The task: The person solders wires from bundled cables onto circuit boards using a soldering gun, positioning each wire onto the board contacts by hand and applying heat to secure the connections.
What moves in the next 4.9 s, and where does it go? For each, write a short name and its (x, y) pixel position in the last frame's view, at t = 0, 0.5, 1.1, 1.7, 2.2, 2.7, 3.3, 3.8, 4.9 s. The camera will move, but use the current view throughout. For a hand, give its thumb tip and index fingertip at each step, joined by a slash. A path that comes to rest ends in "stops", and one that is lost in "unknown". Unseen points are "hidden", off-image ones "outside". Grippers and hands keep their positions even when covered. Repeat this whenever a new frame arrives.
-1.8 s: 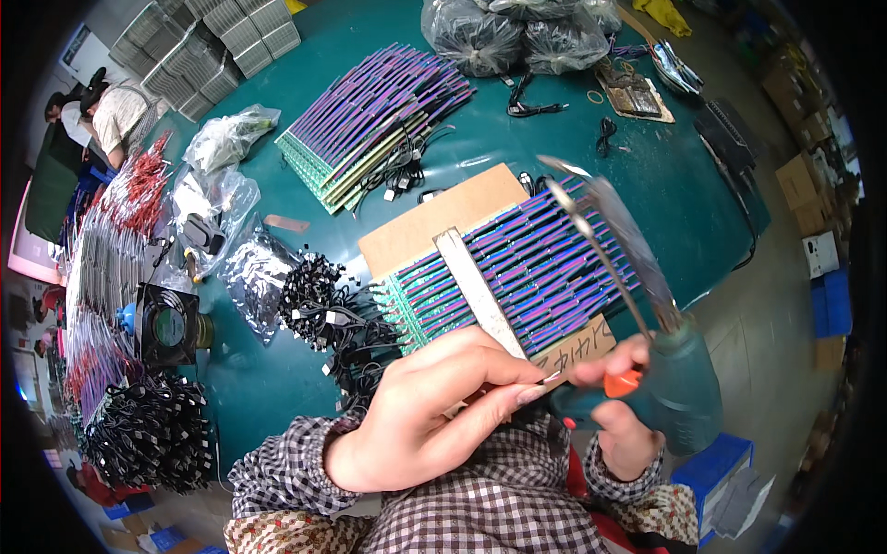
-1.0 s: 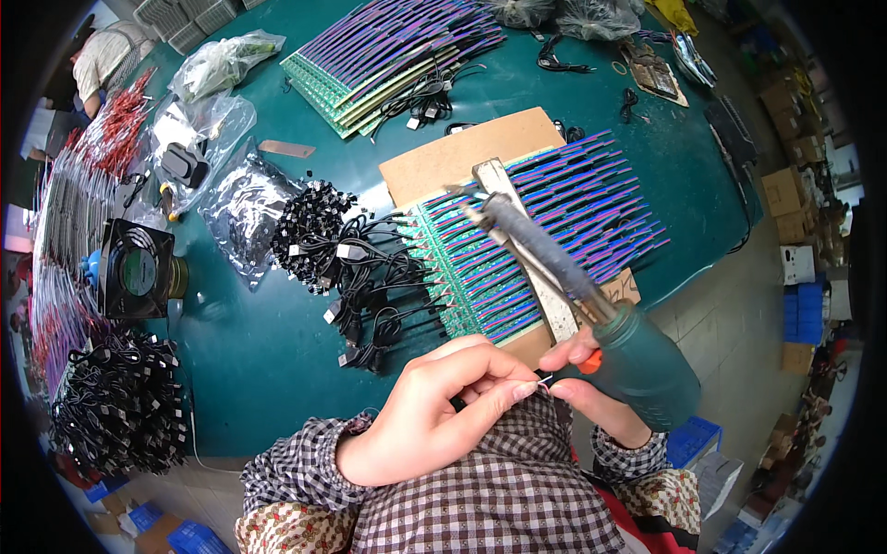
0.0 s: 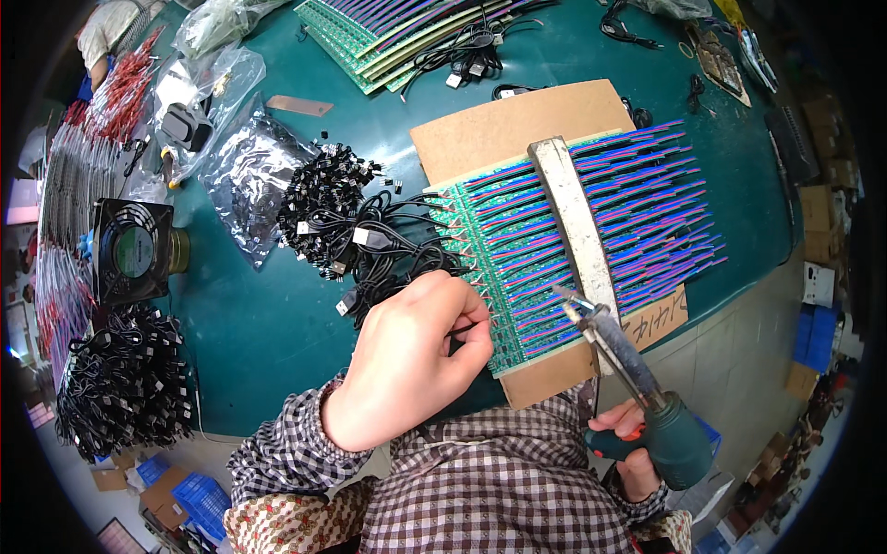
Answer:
green soldering gun: (669, 429) (639, 440) (634, 436) (642, 436) (647, 435) (646, 434) (639, 440) (634, 442) (628, 444)
right hand: (620, 455)/(627, 413) (579, 465)/(602, 423) (571, 463)/(594, 417) (586, 461)/(605, 419) (597, 459)/(603, 426) (597, 457)/(602, 425) (587, 466)/(599, 433) (588, 467)/(599, 432) (568, 472)/(593, 420)

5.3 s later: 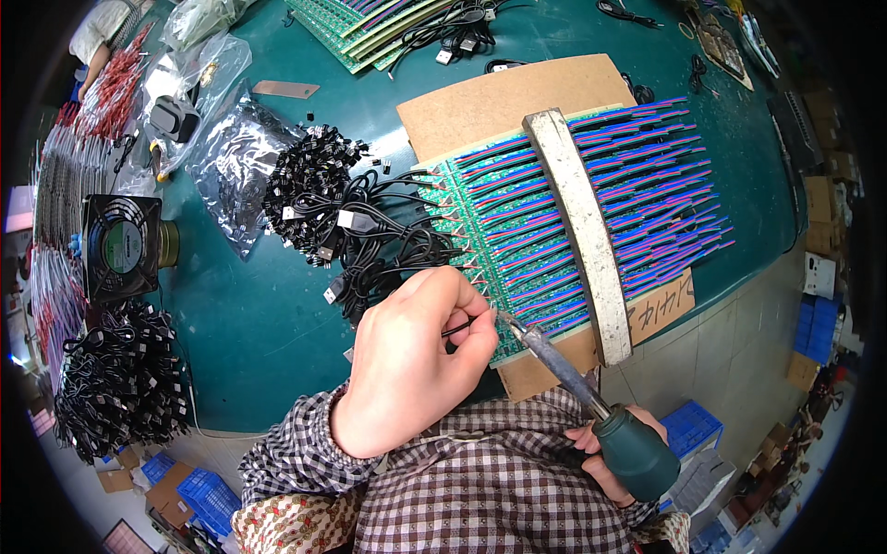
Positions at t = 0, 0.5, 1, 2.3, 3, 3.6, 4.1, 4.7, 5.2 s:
green soldering gun: (629, 443) (637, 445) (704, 393) (745, 348) (766, 337) (764, 306) (719, 340) (699, 326) (684, 338)
bundled black USB cable: (453, 332) (443, 340) (433, 347) hidden hidden (388, 359) stops
bundled black USB cable: hidden hidden hidden (625, 70) (635, 193) (601, 388) (520, 406) (523, 403) (528, 400)
bundled black USB cable: hidden hidden hidden (630, 90) (626, 55) stops
right hand: (567, 468)/(592, 425) (572, 468)/(588, 434) (688, 419)/(667, 376) (746, 352)/(731, 333) (762, 344)/(750, 317) (656, 353)/(709, 276) (607, 386)/(647, 327) (601, 371)/(634, 301) (576, 388)/(611, 326)

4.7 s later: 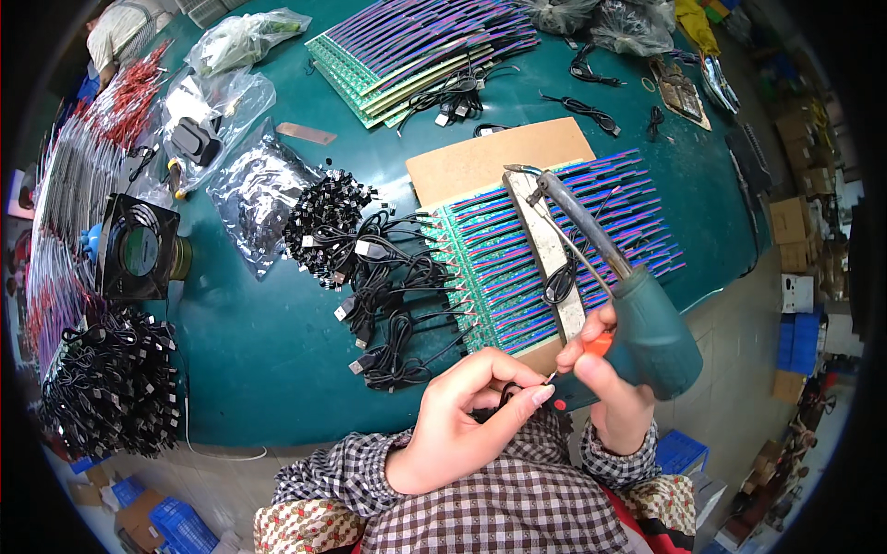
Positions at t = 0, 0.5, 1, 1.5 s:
green soldering gun: (647, 321) (638, 334) (640, 349) (644, 370)
bundled black USB cable: (507, 396) (511, 395) (525, 406) (533, 433)
right hand: (569, 364)/(592, 309) (551, 384)/(575, 330) (551, 384)/(583, 340) (554, 382)/(585, 345)

